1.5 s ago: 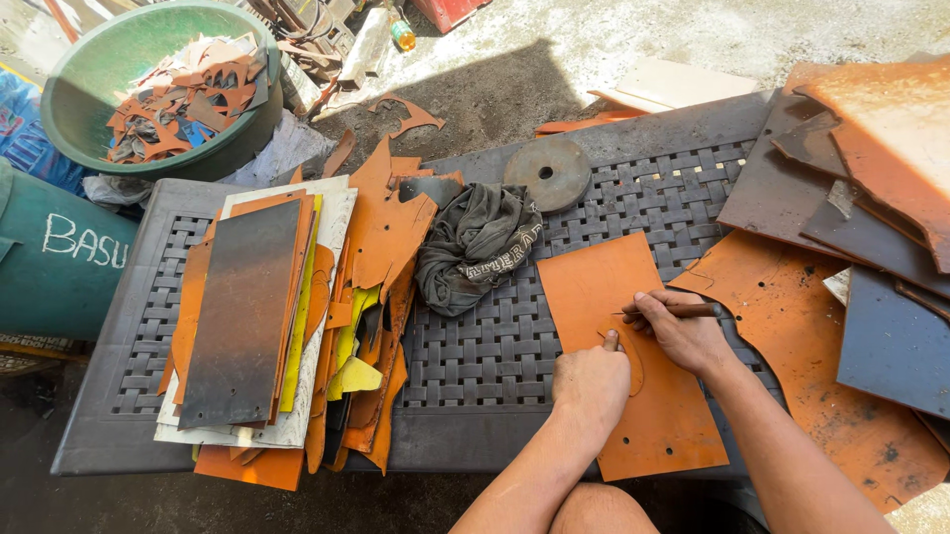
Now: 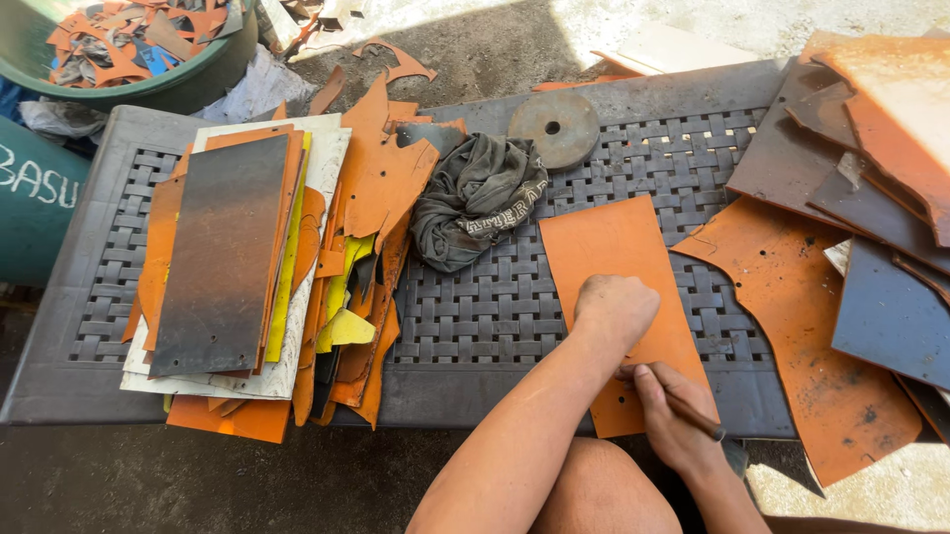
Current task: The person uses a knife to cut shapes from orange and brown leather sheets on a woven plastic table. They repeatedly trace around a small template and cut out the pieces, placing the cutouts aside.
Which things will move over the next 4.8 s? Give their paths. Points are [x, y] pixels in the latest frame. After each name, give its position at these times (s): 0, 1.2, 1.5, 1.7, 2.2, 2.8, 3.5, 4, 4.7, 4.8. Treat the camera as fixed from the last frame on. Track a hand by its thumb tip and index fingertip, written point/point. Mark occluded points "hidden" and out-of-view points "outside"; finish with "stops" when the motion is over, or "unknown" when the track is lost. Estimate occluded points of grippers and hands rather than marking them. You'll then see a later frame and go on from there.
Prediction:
wooden-handled scribing awl: [677, 405] [849, 333] [619, 266] [610, 275] [607, 277] [600, 250] [646, 227] [715, 352] [695, 367] [698, 357]
small curved orange template: hidden [606, 311] [618, 335] [610, 336] [610, 331] [613, 329] [613, 330] [606, 304] [623, 322] [623, 322]
left hand: [625, 318]/[626, 319] [642, 350]/[647, 331] [661, 359]/[651, 339] [656, 359]/[646, 342] [653, 352]/[640, 339] [647, 343]/[630, 334] [641, 346]/[620, 340] [654, 332]/[651, 326] outside outside
right hand: [643, 369]/[628, 372] [782, 270]/[752, 285] [580, 269]/[595, 302] [579, 285]/[597, 316] [576, 289]/[598, 317] [566, 259]/[593, 277] [611, 223]/[626, 257] [687, 323]/[688, 311] [673, 353]/[685, 349] [677, 345]/[687, 339]

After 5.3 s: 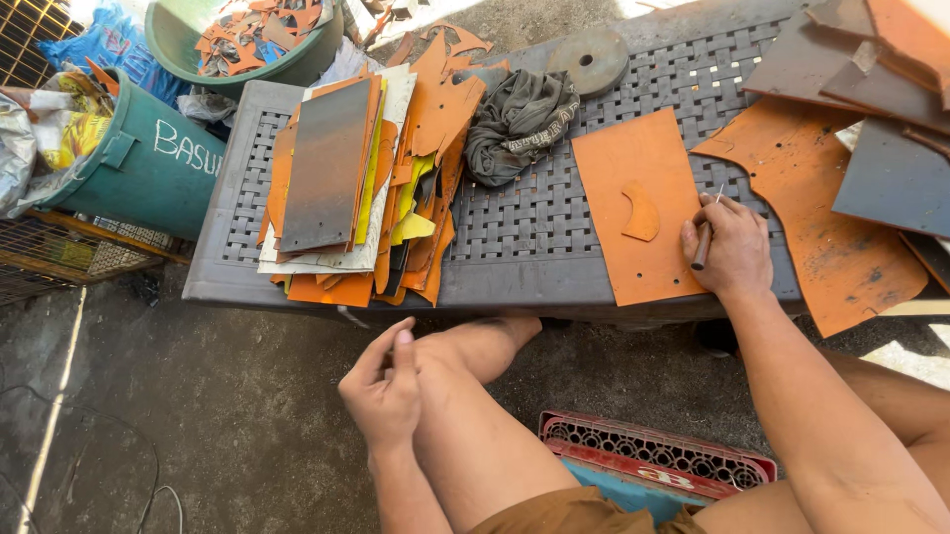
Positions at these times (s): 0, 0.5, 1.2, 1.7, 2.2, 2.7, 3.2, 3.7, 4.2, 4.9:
wooden-handled scribing awl: [705, 237] [709, 236] [697, 235] [696, 236] [698, 245] [691, 253] [696, 249] [715, 247] [708, 230] [701, 234]
small curved orange template: [641, 212] [641, 212] [641, 212] [641, 212] [641, 212] [641, 212] [634, 215] [636, 220] [665, 199] [662, 200]
left hand: [406, 334]/[405, 321] [534, 327]/[529, 311] [618, 490]/[617, 482] [713, 470]/[704, 463] outside [678, 440]/[666, 396] [640, 239]/[613, 217] [607, 221]/[631, 203] [656, 223]/[647, 190] [653, 225]/[649, 196]
right hand: [688, 227]/[699, 224] [691, 221]/[700, 219] [682, 225]/[690, 222] [683, 222]/[691, 218] [682, 232]/[690, 227] [670, 241]/[680, 234] [675, 236]/[685, 228] [696, 223]/[696, 213] [667, 234]/[679, 195] [666, 235]/[677, 199]

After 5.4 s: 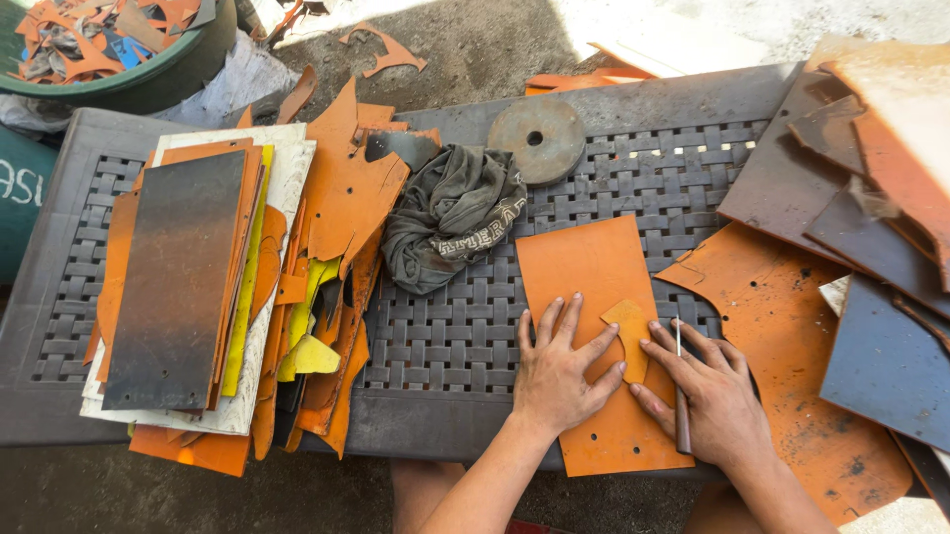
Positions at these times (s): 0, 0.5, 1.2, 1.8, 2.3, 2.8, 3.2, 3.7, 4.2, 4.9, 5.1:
wooden-handled scribing awl: [681, 398] [681, 403] [680, 398] [682, 398] [678, 401] [670, 397] [719, 323] [681, 257] [690, 271] [693, 415] [714, 442]
small curved orange template: [631, 337] [633, 341] [630, 336] [631, 337] [629, 339] [624, 328] [616, 321] [625, 321] [633, 325] [624, 320] [623, 311]
left hand: [620, 372]/[615, 330] [619, 369]/[613, 330] [621, 370]/[614, 334] [600, 359]/[615, 333] [618, 365]/[615, 334] [622, 374]/[619, 340] [608, 366]/[603, 370] [615, 364]/[611, 347] [615, 364]/[615, 329] [615, 361]/[610, 353] [620, 353]/[618, 356]
right hand: [638, 390]/[650, 342] [636, 392]/[649, 344] [634, 392]/[647, 346] [635, 392]/[646, 345] [636, 394]/[646, 348] [629, 390]/[638, 343] [681, 290]/[660, 286] [645, 250]/[636, 285] [654, 259]/[643, 285] [657, 381]/[649, 392] [679, 396]/[660, 392]

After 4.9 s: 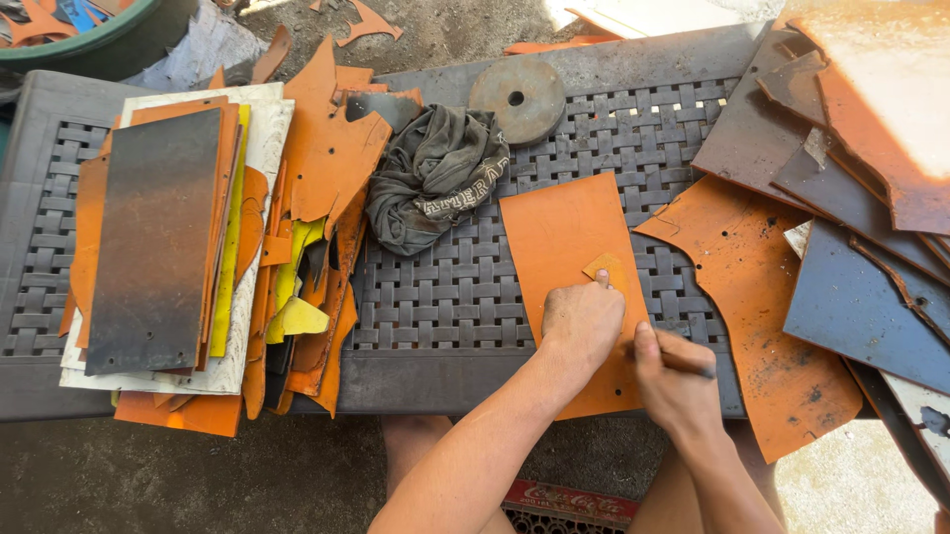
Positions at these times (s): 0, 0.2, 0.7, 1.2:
wooden-handled scribing awl: [675, 360] [695, 383] [631, 400] [751, 372]
left hand: [601, 315]/[596, 309] [605, 307]/[604, 310] [627, 303]/[628, 302] [626, 314]/[635, 306]
right hand: [641, 330]/[634, 343] [663, 341]/[644, 340] [605, 362]/[608, 344] [725, 325]/[712, 316]

